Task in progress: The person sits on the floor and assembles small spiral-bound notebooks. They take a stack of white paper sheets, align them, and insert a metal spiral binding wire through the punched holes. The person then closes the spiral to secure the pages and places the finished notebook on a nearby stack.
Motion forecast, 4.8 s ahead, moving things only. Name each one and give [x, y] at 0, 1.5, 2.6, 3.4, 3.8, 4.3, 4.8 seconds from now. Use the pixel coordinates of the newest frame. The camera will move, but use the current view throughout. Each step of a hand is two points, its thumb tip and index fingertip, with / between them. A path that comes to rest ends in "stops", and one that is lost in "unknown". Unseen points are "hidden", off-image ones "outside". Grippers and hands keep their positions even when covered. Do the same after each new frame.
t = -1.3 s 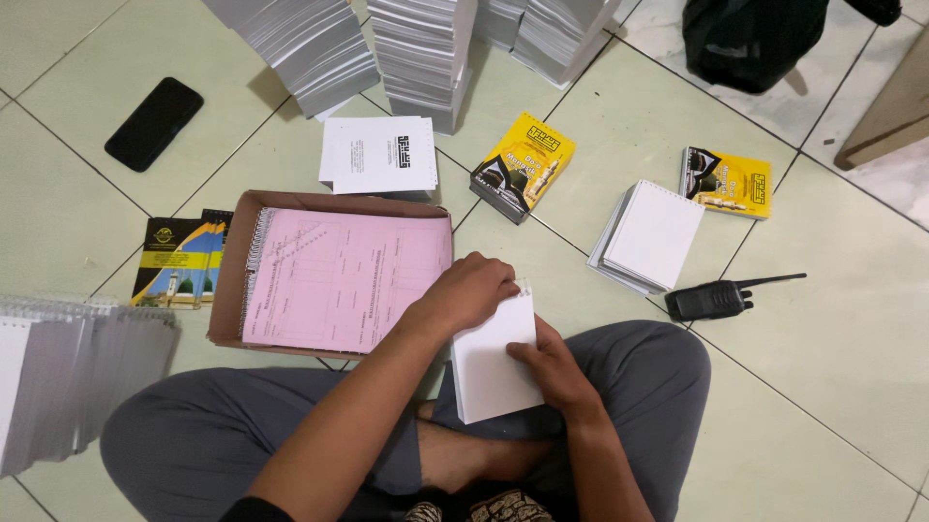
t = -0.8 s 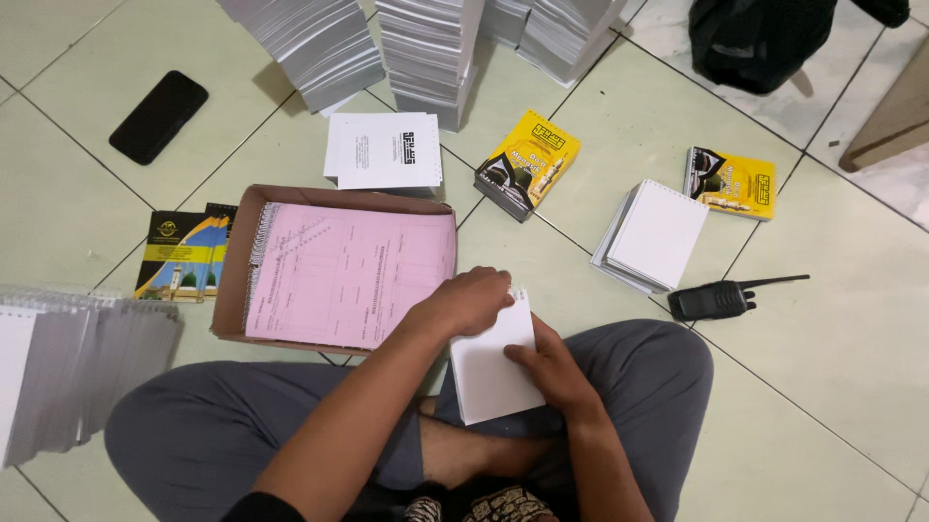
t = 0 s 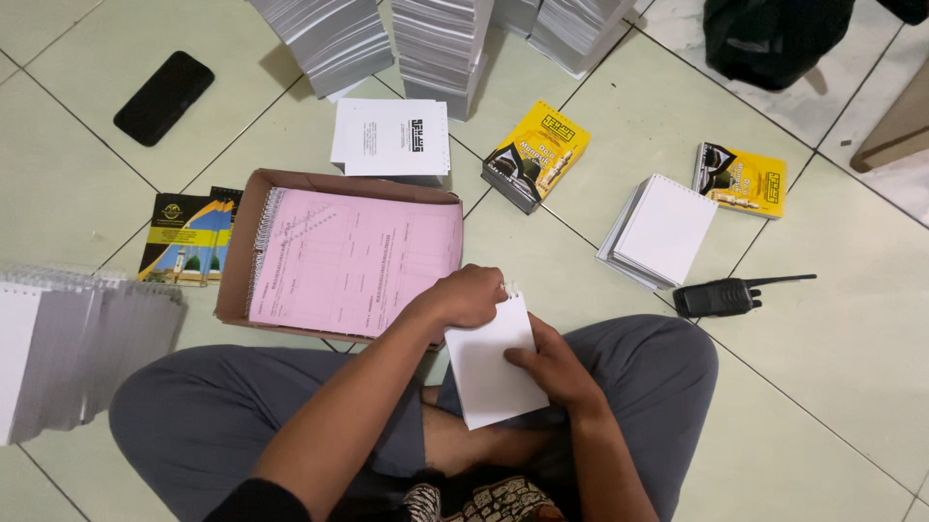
white spiral notebook: [496, 361] [494, 370] [492, 375] [490, 374] [490, 374] [499, 385] [500, 387]
left hand: [499, 296]/[492, 302] [511, 305]/[504, 316] [510, 312]/[510, 312] [474, 319]/[478, 315] [466, 324]/[472, 318] [453, 341]/[451, 338] [447, 346]/[450, 340]
right hand: [508, 349]/[496, 328] [526, 319]/[516, 318] [497, 349]/[493, 346] [497, 349]/[489, 340] [498, 348]/[491, 342] [500, 355]/[489, 339] [499, 358]/[486, 340]

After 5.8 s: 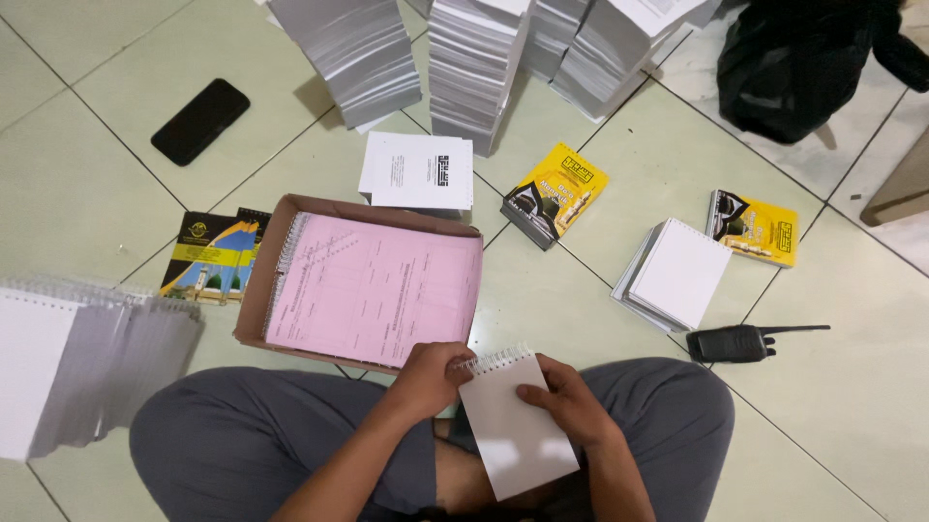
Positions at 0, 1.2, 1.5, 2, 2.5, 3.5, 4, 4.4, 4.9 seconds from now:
white spiral notebook: [515, 423] [517, 379] [511, 380] [509, 379] [510, 384] [506, 389] stops
left hand: [471, 371]/[475, 364] [487, 322]/[486, 319] [481, 332]/[483, 308] [483, 333]/[493, 315] [522, 314]/[522, 317] [530, 319]/[527, 326] [526, 325]/[524, 330] [526, 328]/[524, 316] [524, 325]/[513, 328]
right hand: [517, 389]/[513, 377] [532, 349]/[528, 330] [522, 348]/[519, 334] [518, 345]/[514, 332] [518, 347]/[516, 337] [516, 354]/[511, 343] stops

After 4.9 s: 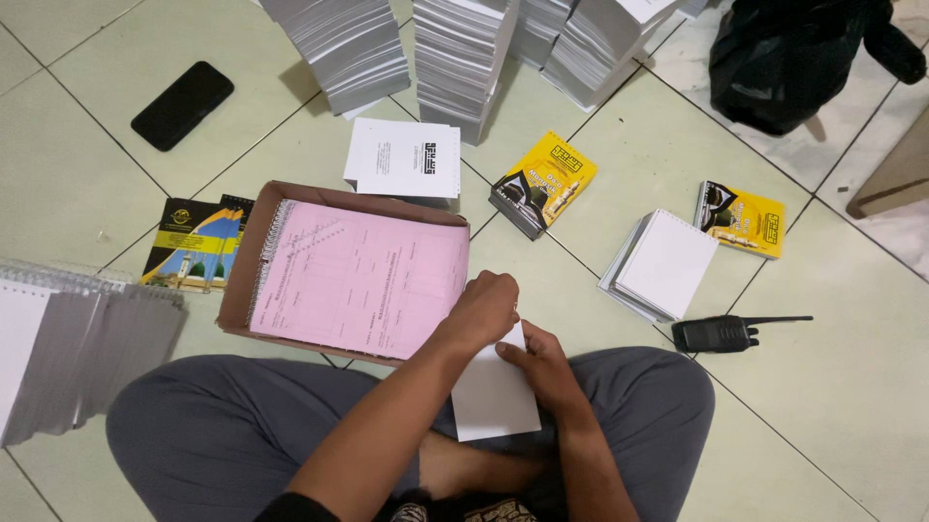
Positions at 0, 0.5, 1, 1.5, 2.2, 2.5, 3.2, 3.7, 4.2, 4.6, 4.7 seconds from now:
left hand: [510, 314]/[499, 316] [502, 334]/[509, 320] [483, 321]/[486, 319] [468, 326]/[467, 324] [455, 327]/[455, 327] [454, 333]/[452, 332] [458, 331]/[454, 333] [456, 334]/[457, 333] [457, 343]/[452, 339] [481, 327]/[480, 324] [486, 327]/[484, 325]

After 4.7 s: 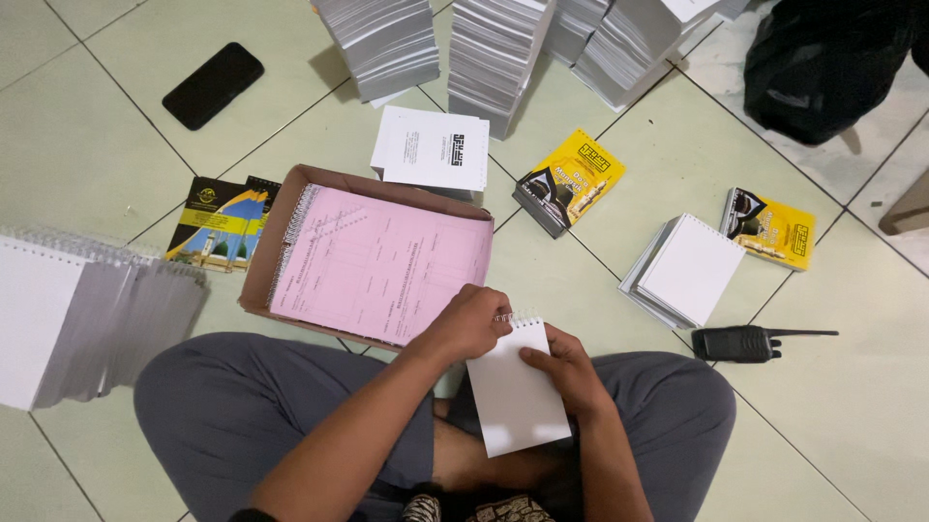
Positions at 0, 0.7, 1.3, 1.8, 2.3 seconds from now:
white spiral notebook: [517, 387] [514, 402] [515, 403] [507, 394] [493, 366]
left hand: [507, 324]/[505, 321] [525, 328]/[519, 330] [524, 332]/[521, 339] [520, 345]/[519, 336] [496, 349]/[501, 339]
right hand: [521, 351]/[514, 339] [518, 363]/[509, 356] [514, 368]/[502, 359] [510, 371]/[499, 366] [506, 371]/[492, 362]

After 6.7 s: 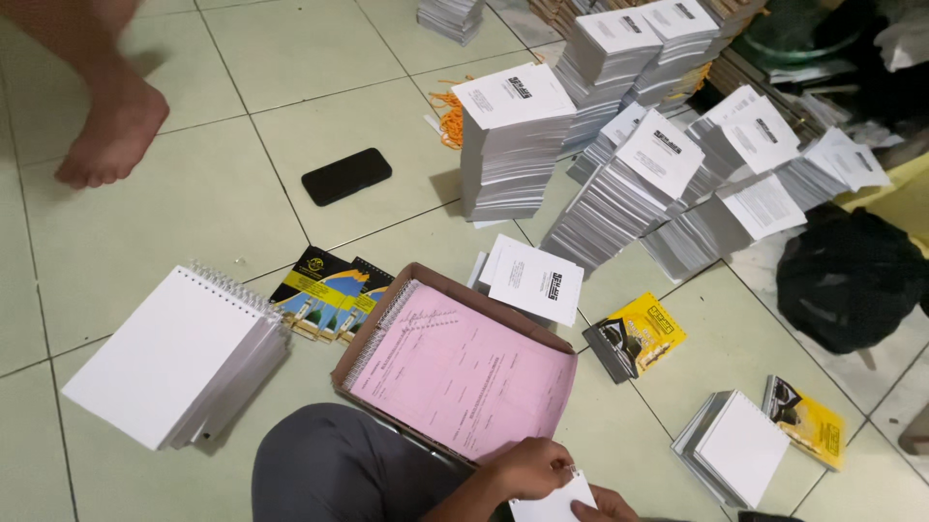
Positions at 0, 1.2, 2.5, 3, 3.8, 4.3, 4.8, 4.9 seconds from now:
white spiral notebook: [556, 506] outside outside [560, 521] [556, 484] [565, 435] [469, 402] [310, 375]
left hand: [572, 471]/[571, 471] [596, 488]/[584, 475] [540, 490]/[538, 462] [542, 479]/[544, 464] [546, 448]/[529, 401] [544, 451]/[523, 405] [458, 499]/[425, 402] [355, 450]/[289, 373]

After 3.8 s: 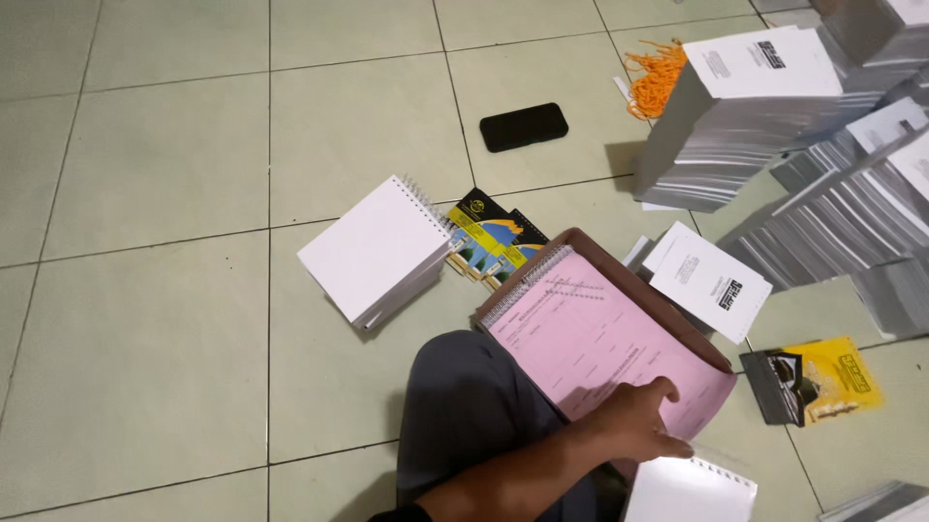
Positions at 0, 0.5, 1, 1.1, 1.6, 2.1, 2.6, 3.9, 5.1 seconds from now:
white spiral notebook: [691, 496] [719, 453] [632, 379] [514, 298] [375, 230] [381, 229] [378, 239] [385, 249] [385, 249]
cardboard box with pink paper: [602, 345] [602, 345] [602, 345] [602, 345] [602, 345] [602, 345] [602, 345] [655, 406] [660, 377]
small stack of white printed sheets: [705, 281] [705, 281] [705, 281] [705, 281] [705, 281] [705, 281] [705, 281] [705, 281] [680, 267]
left hand: [692, 456]/[675, 403] [713, 458]/[682, 405] [642, 466]/[609, 363] [540, 381]/[501, 292] [392, 282]/[360, 226] [393, 290]/[367, 230] [419, 275]/[377, 217] [637, 375]/[623, 362] [653, 245]/[641, 237]

